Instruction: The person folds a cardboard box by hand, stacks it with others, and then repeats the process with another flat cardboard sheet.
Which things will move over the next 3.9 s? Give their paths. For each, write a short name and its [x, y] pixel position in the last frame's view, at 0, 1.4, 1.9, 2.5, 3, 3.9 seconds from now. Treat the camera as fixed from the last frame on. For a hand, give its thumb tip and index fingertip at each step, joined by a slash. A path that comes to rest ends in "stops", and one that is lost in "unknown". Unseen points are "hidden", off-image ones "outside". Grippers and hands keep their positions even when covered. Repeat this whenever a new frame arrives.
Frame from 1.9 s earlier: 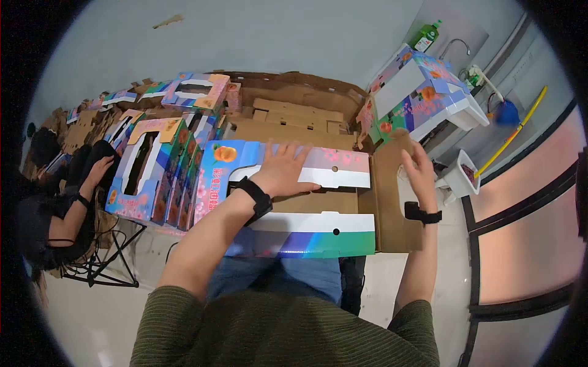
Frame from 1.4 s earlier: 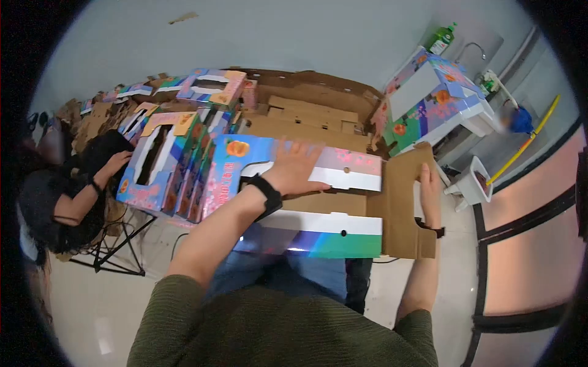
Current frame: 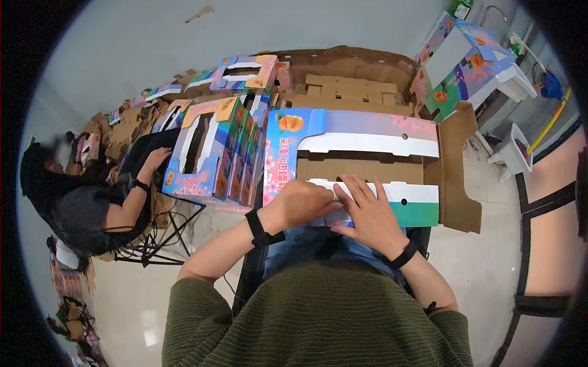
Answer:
left hand: [333, 206]/[321, 202] [322, 128]/[324, 93] [325, 126]/[331, 98] [276, 119]/[272, 86] [212, 135]/[218, 127] [175, 153]/[180, 151]
right hand: [334, 228]/[338, 186] [356, 175]/[368, 140] [355, 176]/[367, 143] [390, 191]/[399, 157] [468, 201]/[460, 187] [503, 208]/[500, 199]

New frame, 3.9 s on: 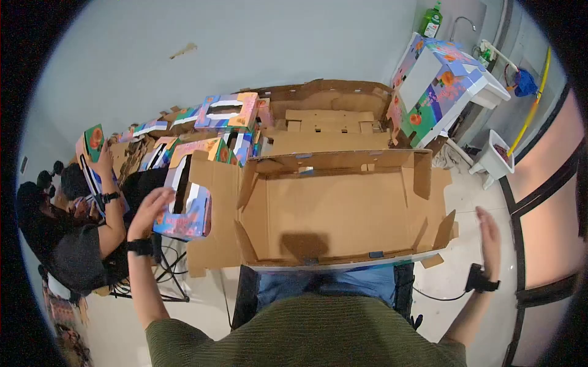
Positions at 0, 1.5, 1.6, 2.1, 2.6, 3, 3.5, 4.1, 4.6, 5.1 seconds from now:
colorful peach-print cardboard box: [335, 211] [331, 194] [334, 195] [333, 195] [329, 124] [326, 114] [318, 142] stops
left hand: [166, 195]/[170, 193] [240, 160]/[233, 153] [248, 160]/[243, 143] [247, 268]/[248, 254] [246, 95]/[252, 83] [252, 119]/[261, 105] [237, 174]/[234, 160] [213, 208]/[188, 192] [178, 218]/[187, 218] [182, 209]/[187, 211]
right hand: [483, 218]/[479, 210] [422, 181]/[419, 165] [433, 196]/[427, 176] [433, 250]/[434, 239] [435, 106]/[423, 92] [414, 128]/[401, 110] [385, 181]/[382, 175] [407, 198]/[405, 185] [406, 205]/[404, 192] [405, 207]/[402, 195]

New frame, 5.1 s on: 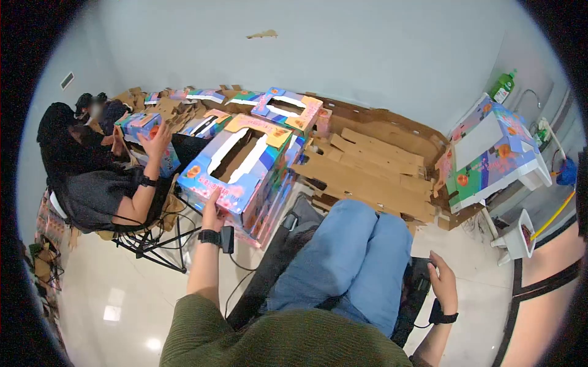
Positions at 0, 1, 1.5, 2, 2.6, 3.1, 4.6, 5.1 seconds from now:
colorful peach-print cardboard box: [237, 163] [382, 249] [375, 249] [371, 246] [378, 256] [375, 253] [386, 317] [397, 296]
left hand: [218, 191]/[222, 195] [335, 265]/[342, 232] [372, 300]/[387, 264] [374, 300]/[386, 262] [387, 288]/[403, 250] [398, 257]/[404, 221] [306, 238]/[294, 212] [337, 289]/[350, 270]
right hand: [431, 266]/[432, 254] [391, 306]/[402, 275] [383, 301]/[393, 282] [392, 316]/[398, 301] [416, 234]/[426, 204] [419, 232]/[429, 209] [361, 297]/[366, 275] [359, 284]/[360, 263]

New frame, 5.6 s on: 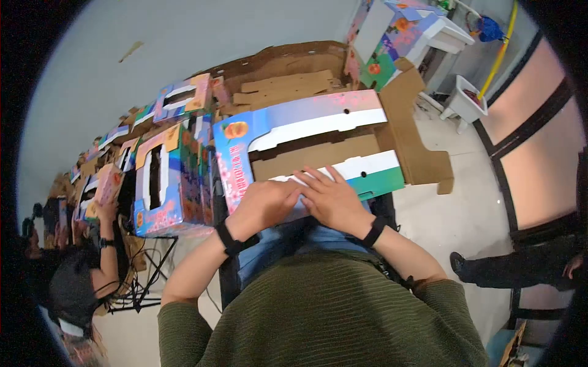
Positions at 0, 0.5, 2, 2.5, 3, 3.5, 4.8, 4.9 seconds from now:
colorful peach-print cardboard box: [311, 154] [307, 156] [299, 157] [291, 170] [289, 168] [297, 152] [280, 155] [265, 142]
left hand: [298, 192]/[290, 192] [261, 153]/[256, 136] [156, 151]/[164, 149] [154, 180]/[160, 176] [198, 156]/[203, 145] [223, 124]/[214, 109] [205, 246]/[219, 225] [175, 217]/[195, 185]
right hand: [306, 201]/[298, 185] [306, 206]/[291, 182] [416, 161]/[416, 137] [407, 175]/[408, 162] [398, 127]/[391, 110] [359, 97]/[364, 81] [419, 194]/[407, 184] [439, 167]/[421, 156]

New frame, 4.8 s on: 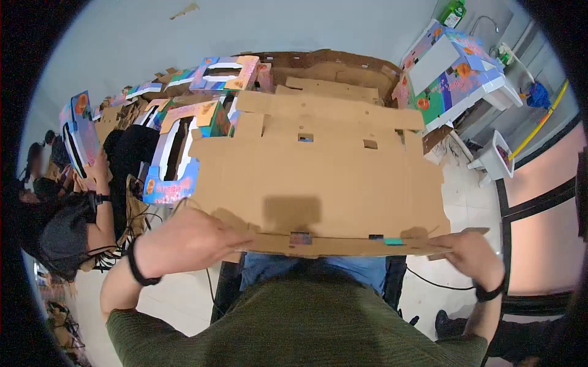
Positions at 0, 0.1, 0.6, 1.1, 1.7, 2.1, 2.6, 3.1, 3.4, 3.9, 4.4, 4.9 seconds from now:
colorful peach-print cardboard box: [326, 183] [323, 171] [343, 73] [338, 85] [327, 88] [340, 85] [347, 50] [329, 113] [330, 111] [326, 114] stops
colorful peach-print cardboard box: [179, 154] [179, 154] [179, 154] [179, 154] [179, 154] [179, 154] [179, 154] [179, 154] [179, 154] [179, 154] [187, 137] [186, 133]
left hand: [223, 254]/[243, 237] [203, 227]/[235, 200] [254, 13]/outside [246, 114]/[258, 88] [276, 128]/[262, 122] [269, 84]/[276, 88] [259, 29]/[269, 28] [264, 123]/[259, 122] [279, 126]/[277, 125] [243, 110]/[239, 106] [203, 177]/[179, 158] [209, 150]/[178, 150]
right hand: [440, 256]/[432, 243] [468, 241]/[456, 226] [471, 62]/[459, 43] [432, 96]/[420, 81] [412, 121]/[404, 114] [412, 100]/[401, 90] [418, 70]/[409, 56] [365, 152]/[357, 145] [367, 156]/[359, 151] [365, 161]/[362, 157] [371, 152]/[370, 143] [400, 133]/[403, 119]

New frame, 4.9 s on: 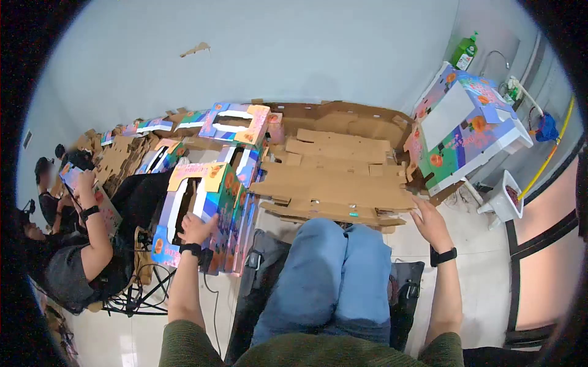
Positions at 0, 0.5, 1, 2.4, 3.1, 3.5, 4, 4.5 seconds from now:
colorful peach-print cardboard box: [193, 211] [193, 213] [185, 211] [348, 292] [346, 292] [344, 291] [345, 291] [350, 292]
left hand: [217, 220]/[186, 214] [176, 242]/[166, 254] [169, 244]/[177, 239] [348, 339]/[361, 319] [345, 327]/[361, 312] [342, 331]/[361, 318] [344, 331]/[360, 317] [347, 327]/[363, 312]
right hand: [412, 214]/[416, 197] [432, 255]/[436, 236] [424, 280]/[429, 261] [375, 332]/[383, 310] [377, 343]/[396, 331] [396, 307]/[399, 284] [397, 261]/[408, 235] [472, 248]/[478, 223]

